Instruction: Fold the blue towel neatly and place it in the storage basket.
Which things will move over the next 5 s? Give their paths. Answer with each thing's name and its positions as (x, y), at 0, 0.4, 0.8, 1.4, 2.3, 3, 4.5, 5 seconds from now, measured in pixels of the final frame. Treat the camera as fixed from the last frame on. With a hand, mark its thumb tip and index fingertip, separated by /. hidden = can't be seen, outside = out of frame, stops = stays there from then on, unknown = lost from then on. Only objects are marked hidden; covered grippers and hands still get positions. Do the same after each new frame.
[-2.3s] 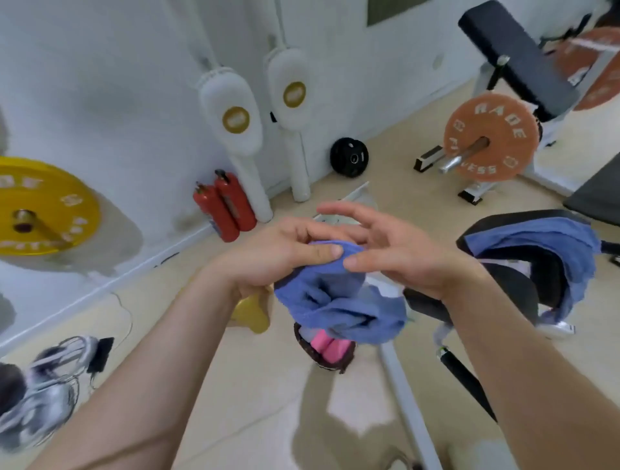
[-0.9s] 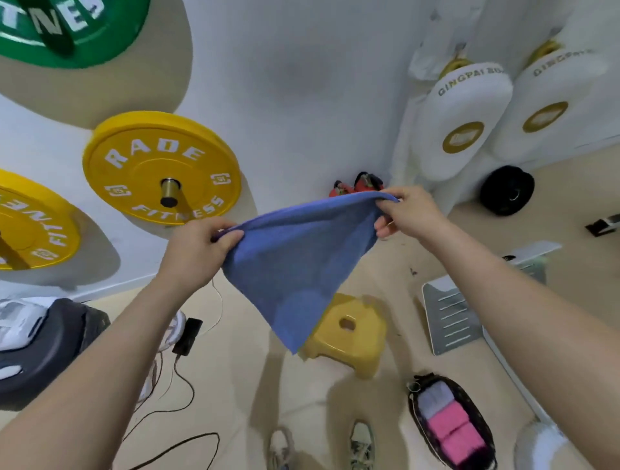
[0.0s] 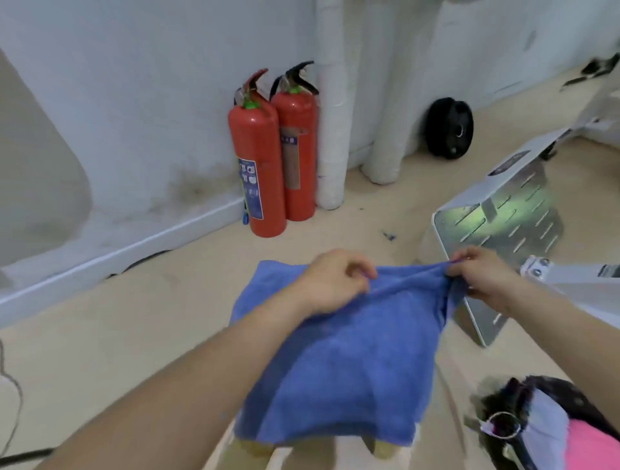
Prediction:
blue towel: (344, 349) (325, 342) (327, 341) (355, 332) (362, 335) (333, 346) (330, 357) (331, 354)
left hand: (362, 284)/(376, 279) (251, 283)/(257, 292) (241, 332)/(244, 352) (260, 312)/(261, 319) (245, 357)/(253, 362) (312, 321)/(328, 300) (317, 277)/(333, 276) (321, 270)/(336, 261)
right hand: (445, 273)/(446, 265) (366, 288)/(368, 267) (379, 290)/(385, 281) (449, 283)/(414, 307) (457, 306)/(468, 293) (339, 335)/(356, 297) (316, 283)/(315, 286) (323, 271)/(332, 266)

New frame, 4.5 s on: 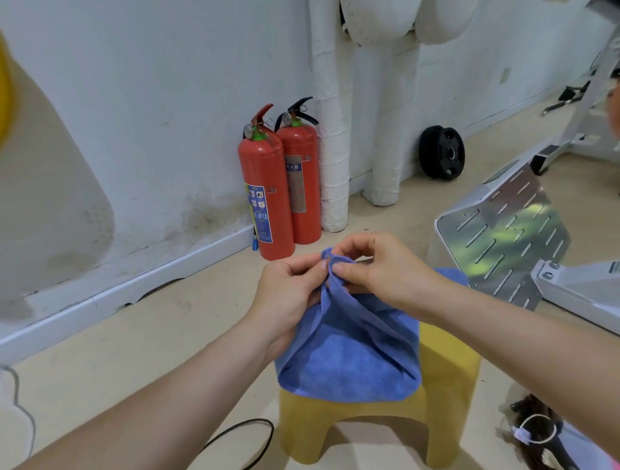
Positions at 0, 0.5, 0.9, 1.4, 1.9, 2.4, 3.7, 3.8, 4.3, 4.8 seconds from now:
blue towel: (349, 339) (350, 332) (350, 334) (352, 323) (371, 235) (377, 176) (380, 334) (380, 339) (371, 334) (368, 333)
left hand: (331, 263)/(345, 262) (334, 253)/(347, 243) (332, 254)/(356, 246) (340, 255)/(353, 219) (285, 310)/(292, 304) (151, 110)/(147, 74) (291, 239)/(297, 234) (300, 241)/(294, 226) (303, 291)/(290, 299) (301, 351)/(280, 370)
right hand: (330, 268)/(329, 269) (336, 252)/(344, 246) (332, 253)/(339, 239) (331, 230)/(333, 226) (412, 119)/(414, 121) outside (440, 241)/(451, 233) (432, 242)/(448, 233) (418, 278)/(431, 293) (460, 341)/(454, 347)

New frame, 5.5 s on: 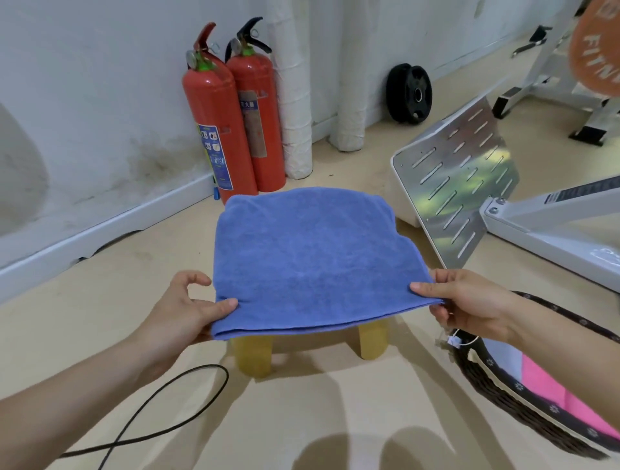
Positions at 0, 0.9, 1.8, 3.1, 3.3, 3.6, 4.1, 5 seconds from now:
blue towel: (315, 264) (294, 239) (294, 245) (266, 153) (289, 150) (312, 164) (317, 243) (304, 243)
left hand: (238, 302)/(216, 284) (285, 205)/(291, 194) (284, 200)/(300, 169) outside (272, 84)/(272, 57) (266, 223)/(291, 187) (252, 217)/(248, 200) (242, 190)/(232, 191)
right hand: (408, 292)/(413, 290) (301, 205)/(301, 165) (287, 198)/(312, 165) (273, 24)/(286, 56) (275, 31)/(303, 59) (276, 37)/(313, 66) (390, 206)/(398, 212) (318, 202)/(324, 203)

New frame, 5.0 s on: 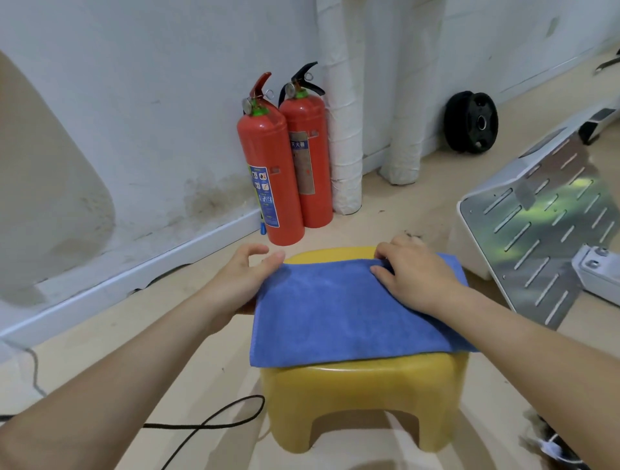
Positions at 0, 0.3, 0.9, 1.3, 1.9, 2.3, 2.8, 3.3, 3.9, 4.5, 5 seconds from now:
blue towel: (354, 312) (354, 311) (366, 307) (373, 304) (364, 308) (376, 319) (353, 320) (347, 322) (332, 311) (341, 245) (334, 302)
left hand: (287, 251)/(277, 249) (268, 289)/(288, 277) (284, 287)/(270, 294) (272, 271)/(266, 262) (269, 271)/(276, 243) (262, 337)/(296, 317) (295, 294)/(309, 283) (330, 280)/(318, 282) (328, 264)/(319, 251) (299, 240)/(312, 224) (276, 333)/(308, 328)
right hand: (372, 262)/(378, 262) (371, 261)/(380, 261) (331, 305)/(331, 272) (307, 313)/(312, 270) (428, 277)/(447, 292) (445, 285)/(456, 282) (345, 278)/(334, 252) (338, 284)/(328, 249) (328, 277)/(332, 265) (384, 229)/(366, 216) (411, 312)/(403, 320)

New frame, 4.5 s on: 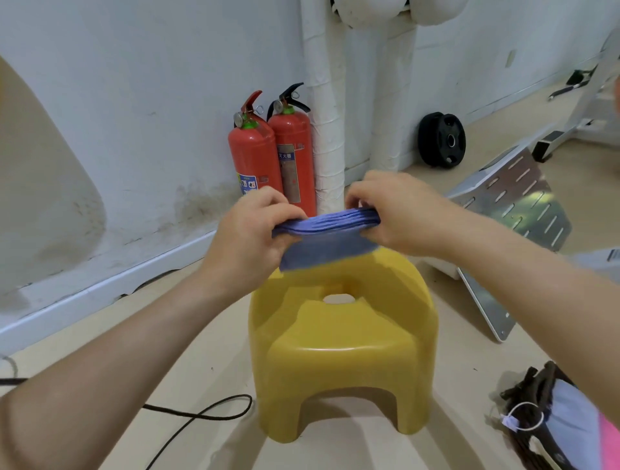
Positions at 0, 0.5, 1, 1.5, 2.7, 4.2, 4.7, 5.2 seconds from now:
blue towel: (327, 237) (321, 290) (314, 289) (313, 279) (306, 287) (307, 284) (399, 227) (578, 337)
left hand: (291, 233)/(302, 220) (270, 317)/(298, 313) (323, 307)/(314, 260) (309, 322)/(319, 293) (288, 281)/(290, 281) (275, 276)/(277, 275) (380, 245)/(377, 219) (549, 387)/(576, 399)
right hand: (363, 223)/(348, 213) (387, 298)/(380, 304) (325, 294)/(324, 260) (313, 304)/(314, 285) (319, 274)/(314, 267) (328, 274)/(320, 267) (416, 203)/(400, 210) (582, 325)/(570, 318)

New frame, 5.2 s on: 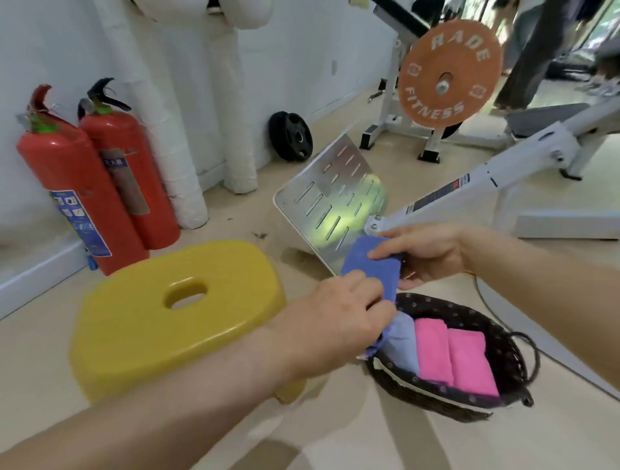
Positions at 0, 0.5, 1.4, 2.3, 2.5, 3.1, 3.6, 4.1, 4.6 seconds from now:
blue towel: (373, 271) (427, 322) (416, 347) (422, 333) (413, 327) stops
left hand: (348, 313)/(363, 314) (434, 362)/(434, 369) (431, 376)/(415, 327) (413, 373)/(415, 341) (406, 369)/(414, 345) (450, 312)/(445, 331) unknown
right hand: (368, 261)/(364, 259) (440, 317)/(435, 303) (422, 333)/(414, 324) (417, 330)/(416, 305) (429, 334)/(424, 315) (483, 350)/(456, 333) unknown

